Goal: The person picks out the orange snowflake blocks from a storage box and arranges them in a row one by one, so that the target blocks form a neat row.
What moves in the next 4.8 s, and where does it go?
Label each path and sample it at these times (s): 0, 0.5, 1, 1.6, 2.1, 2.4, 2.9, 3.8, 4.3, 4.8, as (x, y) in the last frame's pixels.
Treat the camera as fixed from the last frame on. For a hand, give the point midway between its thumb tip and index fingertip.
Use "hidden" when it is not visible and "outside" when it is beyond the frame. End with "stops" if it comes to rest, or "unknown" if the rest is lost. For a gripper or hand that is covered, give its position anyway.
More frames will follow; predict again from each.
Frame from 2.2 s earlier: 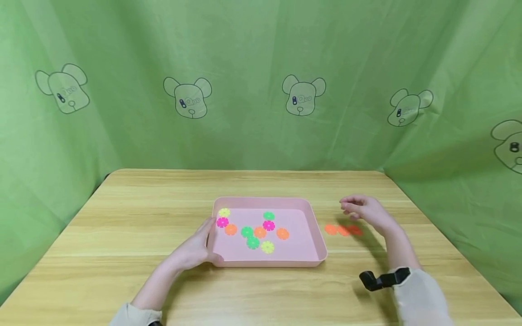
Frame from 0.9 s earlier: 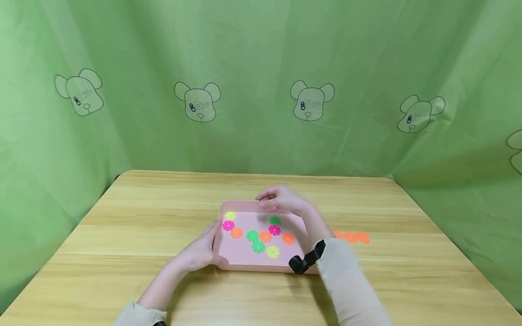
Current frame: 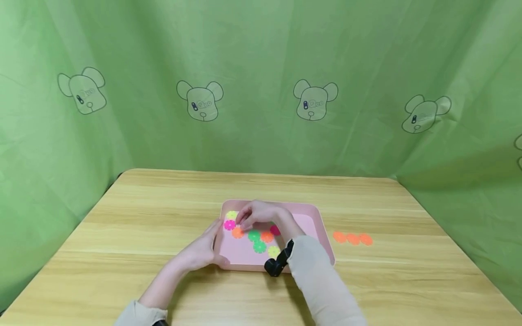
orange snowflake block: (237, 233) (237, 233) (240, 231) (242, 225) (252, 217) (261, 214) (276, 209) (316, 209) (346, 216) (370, 223)
right hand: (252, 224) (252, 230) (255, 230) (258, 223) (266, 214) (275, 212) (291, 208) (330, 208) (359, 215) (383, 223)

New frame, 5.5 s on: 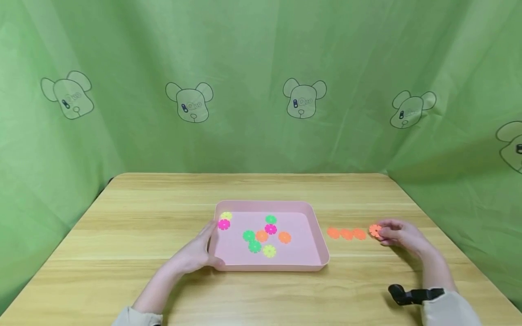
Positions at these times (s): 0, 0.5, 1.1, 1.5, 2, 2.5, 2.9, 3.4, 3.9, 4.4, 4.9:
right hand: (388, 227) (384, 228) (384, 231) (384, 231) (385, 229) (383, 219) (370, 209) (342, 200) (309, 203) (295, 223) (297, 234)

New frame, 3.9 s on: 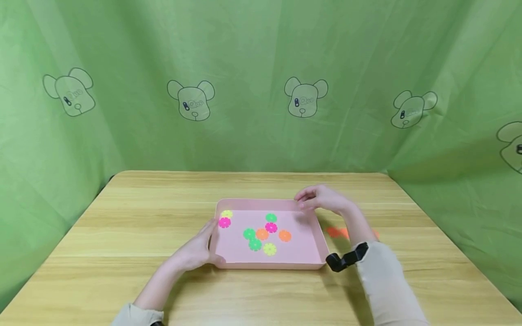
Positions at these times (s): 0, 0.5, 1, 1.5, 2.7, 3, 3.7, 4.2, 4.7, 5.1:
orange snowflake block: (285, 235) (285, 235) (284, 235) (286, 234) (283, 228) (285, 222) (303, 212) (325, 211) (353, 214) (370, 219)
right hand: (310, 202) (296, 222) (297, 233) (300, 233) (298, 224) (300, 219) (317, 210) (340, 209) (368, 213) (385, 218)

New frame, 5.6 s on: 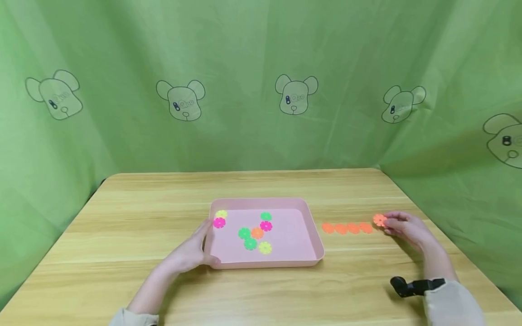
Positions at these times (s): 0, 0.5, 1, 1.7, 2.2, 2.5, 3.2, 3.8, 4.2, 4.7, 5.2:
right hand: (393, 218) (393, 223) (392, 224) (392, 225) (389, 227) (389, 226) (389, 225) (387, 218) (370, 203) (340, 197) (302, 201)

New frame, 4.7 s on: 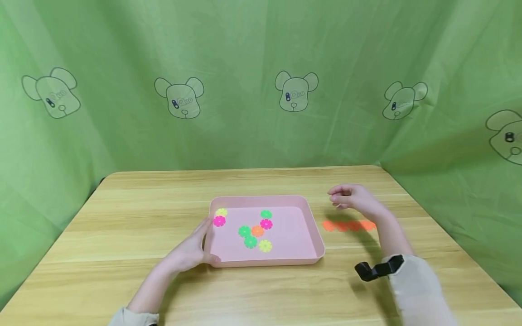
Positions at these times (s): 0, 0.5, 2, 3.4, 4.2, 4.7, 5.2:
orange snowflake block: (258, 231) (258, 231) (256, 230) (260, 218) (279, 210) (308, 208) (340, 211)
right hand: (341, 195) (303, 199) (271, 230) (273, 216) (292, 206) (321, 206) (352, 209)

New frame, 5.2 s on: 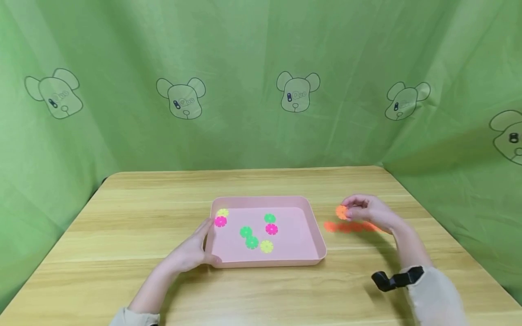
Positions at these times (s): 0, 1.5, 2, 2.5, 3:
orange snowflake block: (343, 212) (397, 225) (397, 226) (392, 224) (392, 225)
right hand: (354, 210) (408, 219) (407, 224) stops

